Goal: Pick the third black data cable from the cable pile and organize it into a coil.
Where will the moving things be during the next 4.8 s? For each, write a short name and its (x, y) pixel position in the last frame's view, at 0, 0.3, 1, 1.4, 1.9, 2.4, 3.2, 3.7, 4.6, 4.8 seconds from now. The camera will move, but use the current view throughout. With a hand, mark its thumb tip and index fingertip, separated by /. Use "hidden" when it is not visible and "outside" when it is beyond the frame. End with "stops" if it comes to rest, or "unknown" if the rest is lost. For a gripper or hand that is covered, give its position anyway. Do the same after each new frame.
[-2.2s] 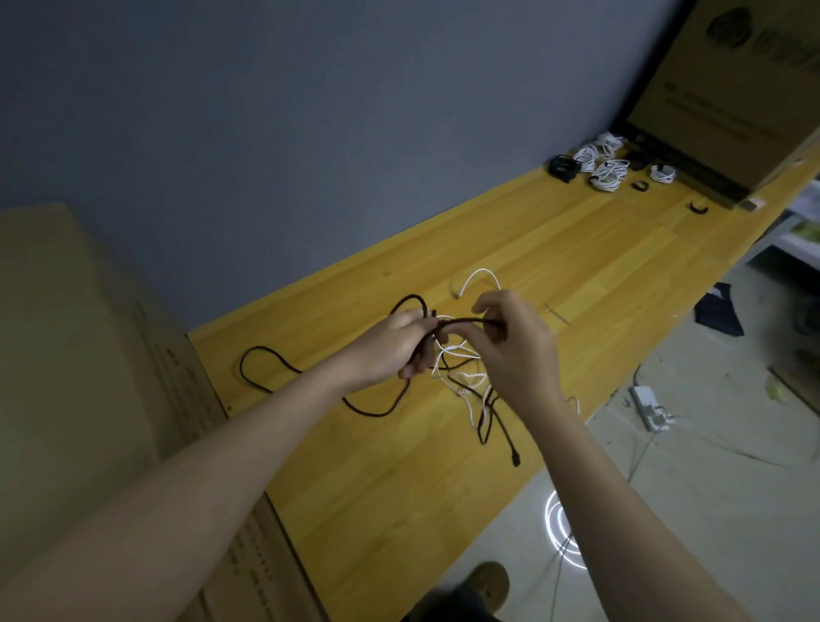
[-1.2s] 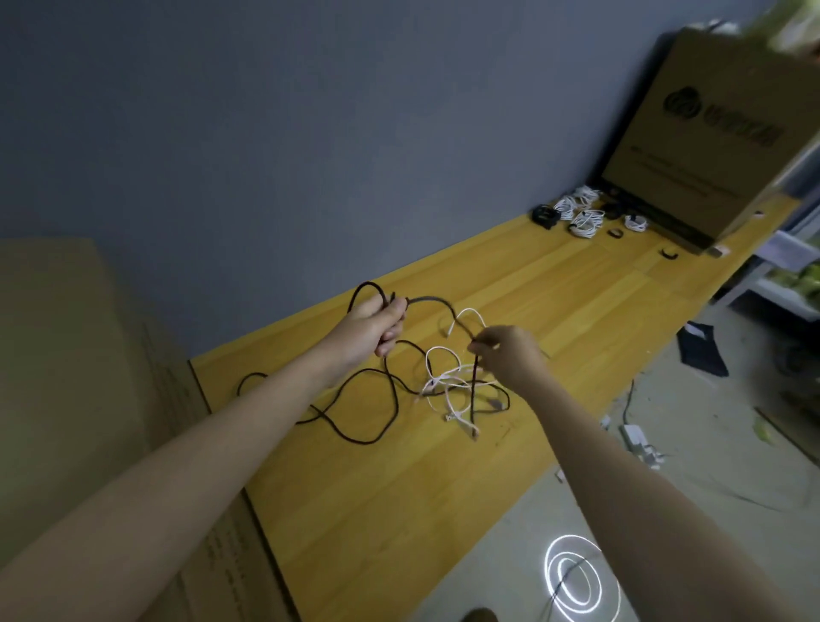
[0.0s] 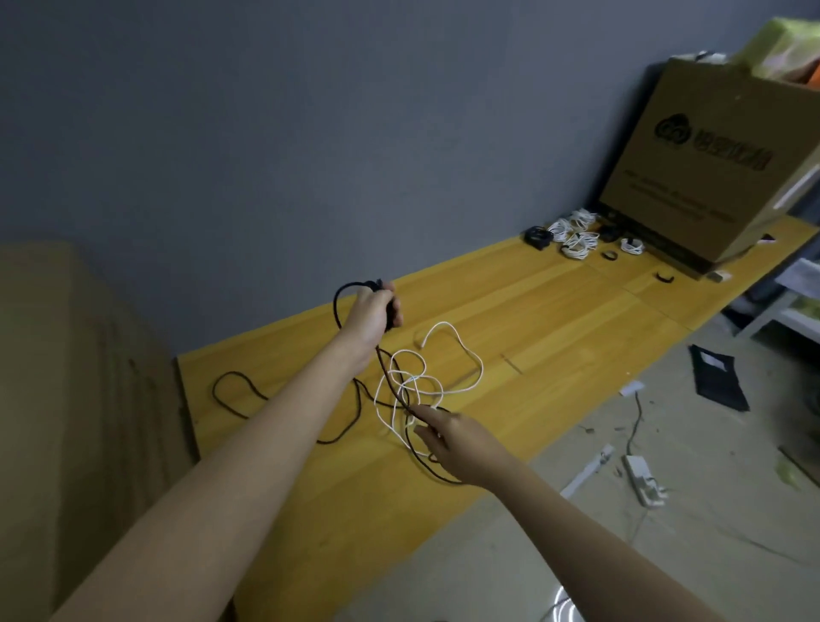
black data cable: (381, 318) (434, 389) (444, 357) (429, 388) (429, 355) (427, 360) (408, 325) (397, 291) (373, 295) (358, 284)
left hand: (383, 296)/(395, 294) (451, 354)/(450, 389) (447, 328)/(465, 332) (446, 377)/(432, 397) (414, 317)/(414, 352) (414, 344)/(418, 355) (388, 305)/(400, 306) (376, 276)/(390, 281) (359, 270)/(373, 277) (348, 265)/(358, 270)
right hand: (418, 425)/(403, 405) (491, 367)/(491, 357) (452, 435)/(441, 429) (490, 379)/(480, 374) (425, 348)/(416, 348) (441, 330)/(437, 346) (425, 386)/(413, 398) (463, 238)/(461, 242) (449, 324)/(447, 326) (428, 358)/(427, 359)

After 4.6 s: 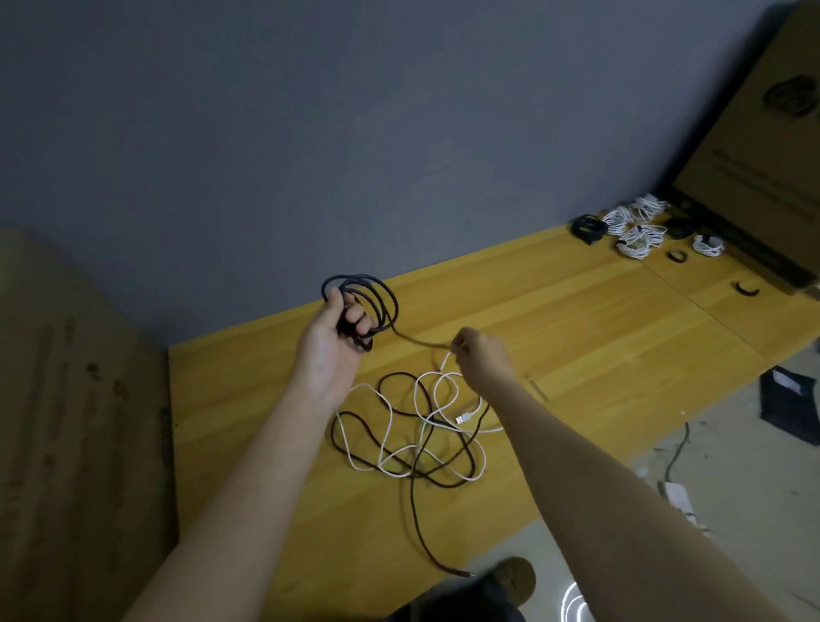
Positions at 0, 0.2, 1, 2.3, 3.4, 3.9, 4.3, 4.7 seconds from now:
black data cable: (361, 312) (343, 298) (408, 331) (336, 296) (381, 349) (378, 363) (381, 271) (380, 301)
left hand: (336, 287)/(352, 299) (325, 277)/(336, 285) (399, 291)/(400, 320) (330, 261)/(346, 284) (401, 358)/(380, 352) (382, 327)/(373, 348) (378, 234)/(365, 263) (378, 259)/(359, 289)
right hand: (458, 346)/(457, 347) (425, 390)/(426, 390) (442, 340)/(443, 352) (401, 395)/(391, 405) (396, 416)/(388, 414) (466, 397)/(466, 397) (501, 199)/(475, 238) (463, 296)/(471, 318)

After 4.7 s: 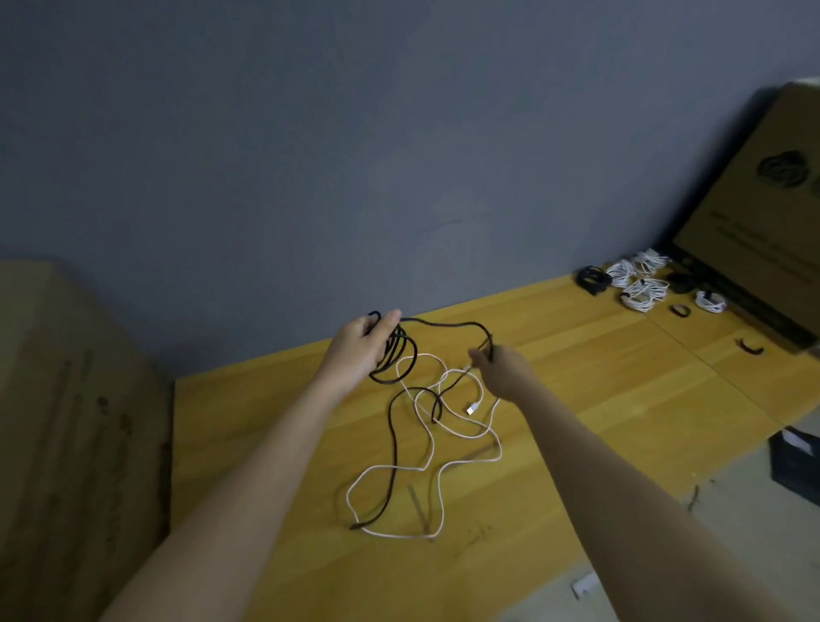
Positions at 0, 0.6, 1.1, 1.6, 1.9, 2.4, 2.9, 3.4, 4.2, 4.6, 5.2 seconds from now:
black data cable: (395, 349) (380, 330) (406, 412) (401, 339) (418, 353) (417, 374) (423, 401) (407, 355) (406, 398) (393, 331) (412, 407)
left hand: (397, 311)/(376, 338) (371, 300)/(378, 323) (421, 388)/(407, 405) (389, 311)/(390, 327) (415, 328)/(415, 339) (412, 316)/(407, 365) (429, 367)/(423, 385) (391, 327)/(402, 339) (392, 347)/(403, 393) (408, 323)/(410, 330) (417, 362)/(411, 406)
right hand: (475, 347)/(481, 368) (420, 432)/(421, 417) (457, 351)/(458, 348) (431, 422)/(422, 412) (471, 336)/(462, 320) (417, 362)/(417, 359) (425, 382)/(420, 384) (436, 423)/(424, 414) (462, 376)/(454, 384) (398, 443)/(397, 432) (455, 389)/(453, 395)

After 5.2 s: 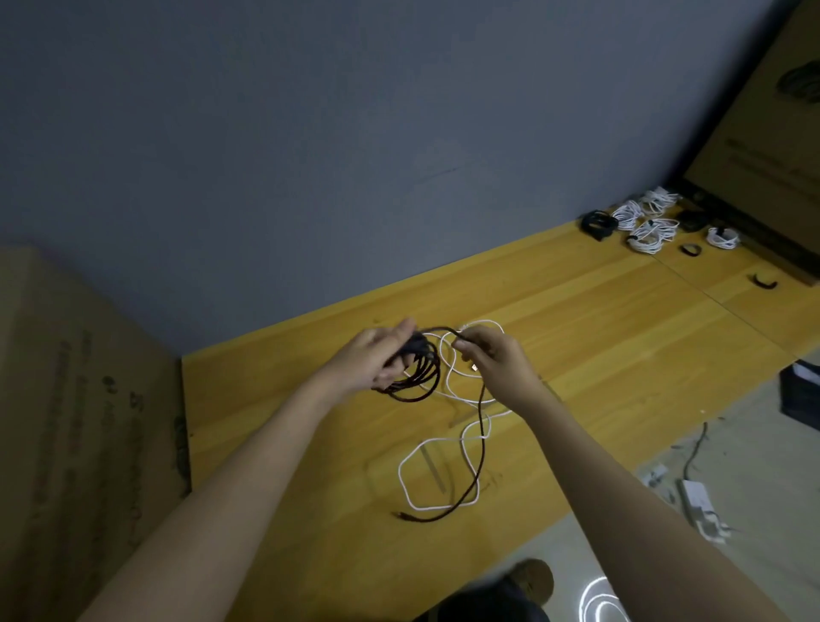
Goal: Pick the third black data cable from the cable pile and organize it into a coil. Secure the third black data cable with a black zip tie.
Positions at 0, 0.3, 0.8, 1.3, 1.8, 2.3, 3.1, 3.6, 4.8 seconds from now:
black data cable: (413, 364) (402, 292) (406, 367) (425, 337) (420, 337) (519, 406) (765, 313) (776, 270) (802, 265)
black cable tie strap: (764, 283) (764, 283) (764, 283) (764, 283) (764, 283) (764, 283) (764, 283) (764, 283) (750, 271)
left hand: (412, 317)/(410, 362) (410, 264)/(419, 291) (435, 380)/(407, 378) (415, 295)/(425, 330) (446, 342)/(426, 342) (523, 355)/(509, 398) (746, 256)/(749, 304) (770, 247)/(763, 259) (745, 268)/(745, 269)
right hand: (456, 344)/(454, 350) (417, 388)/(412, 391) (447, 367)/(450, 365) (447, 372)/(437, 376) (443, 393)/(440, 386) (532, 377)/(536, 384) (787, 291)/(757, 293) (790, 246)/(776, 256) (801, 250)/(788, 255)

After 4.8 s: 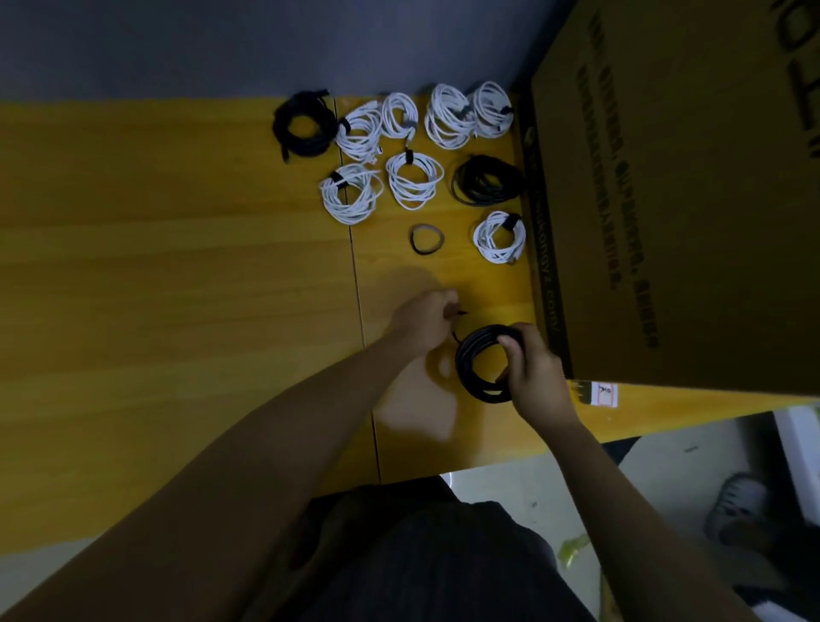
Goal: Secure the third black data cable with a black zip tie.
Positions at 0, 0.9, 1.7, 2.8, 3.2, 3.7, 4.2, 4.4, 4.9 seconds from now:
black data cable: (489, 363) (198, 338) (116, 333) (61, 319) (64, 308) (46, 326) (49, 339) (33, 337) (28, 354)
black cable tie strap: (456, 321) (135, 288) (94, 282) (27, 253) (19, 236) outside (12, 265) outside outside
left hand: (452, 314)/(453, 315) (119, 243)/(128, 244) (85, 277)/(101, 235) (29, 249)/(69, 203) (14, 233)/(63, 205) outside/(50, 209) (5, 239)/(41, 222) outside/(20, 209) (4, 255)/(36, 230)
right hand: (503, 338)/(500, 330) (193, 277)/(198, 289) (161, 246)/(89, 242) (77, 282)/(73, 272) (127, 257)/(87, 246) (141, 259)/(90, 249) (119, 276)/(90, 260) (99, 275)/(68, 258) (37, 276)/(18, 281)

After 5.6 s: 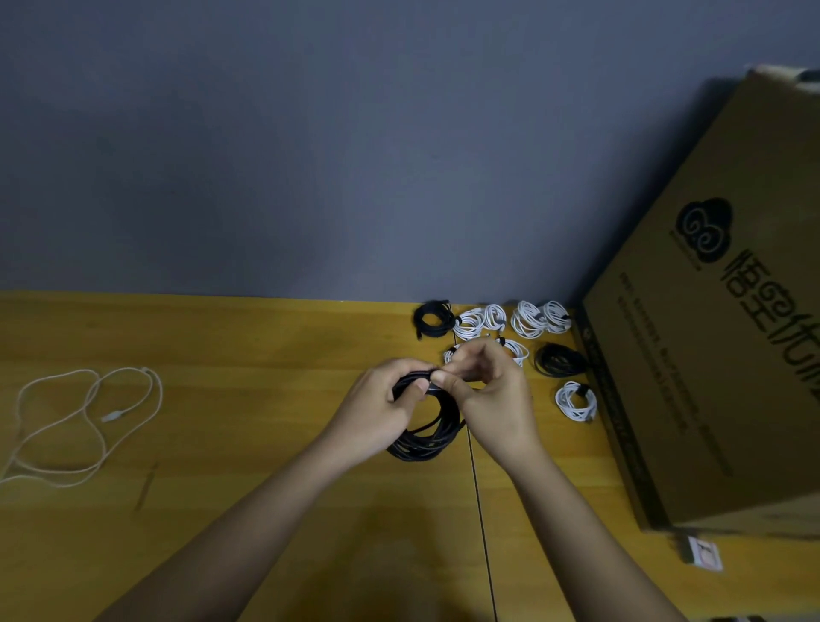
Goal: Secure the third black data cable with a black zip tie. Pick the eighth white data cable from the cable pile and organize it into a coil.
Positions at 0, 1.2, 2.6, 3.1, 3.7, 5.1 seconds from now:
black data cable: (424, 415) (516, 460) (592, 461) hidden hidden hidden
black cable tie strap: (434, 380) (508, 430) hidden hidden hidden hidden
white data cable: (79, 426) (79, 426) (79, 426) (79, 426) (79, 426) outside
left hand: (425, 378)/(444, 368) (506, 415)/(497, 405) (407, 445)/(402, 445) (98, 494)/(96, 506) outside outside
right hand: (435, 374)/(448, 366) (526, 438)/(521, 423) (528, 469)/(516, 446) (244, 415)/(239, 410) (111, 418)/(120, 410) outside

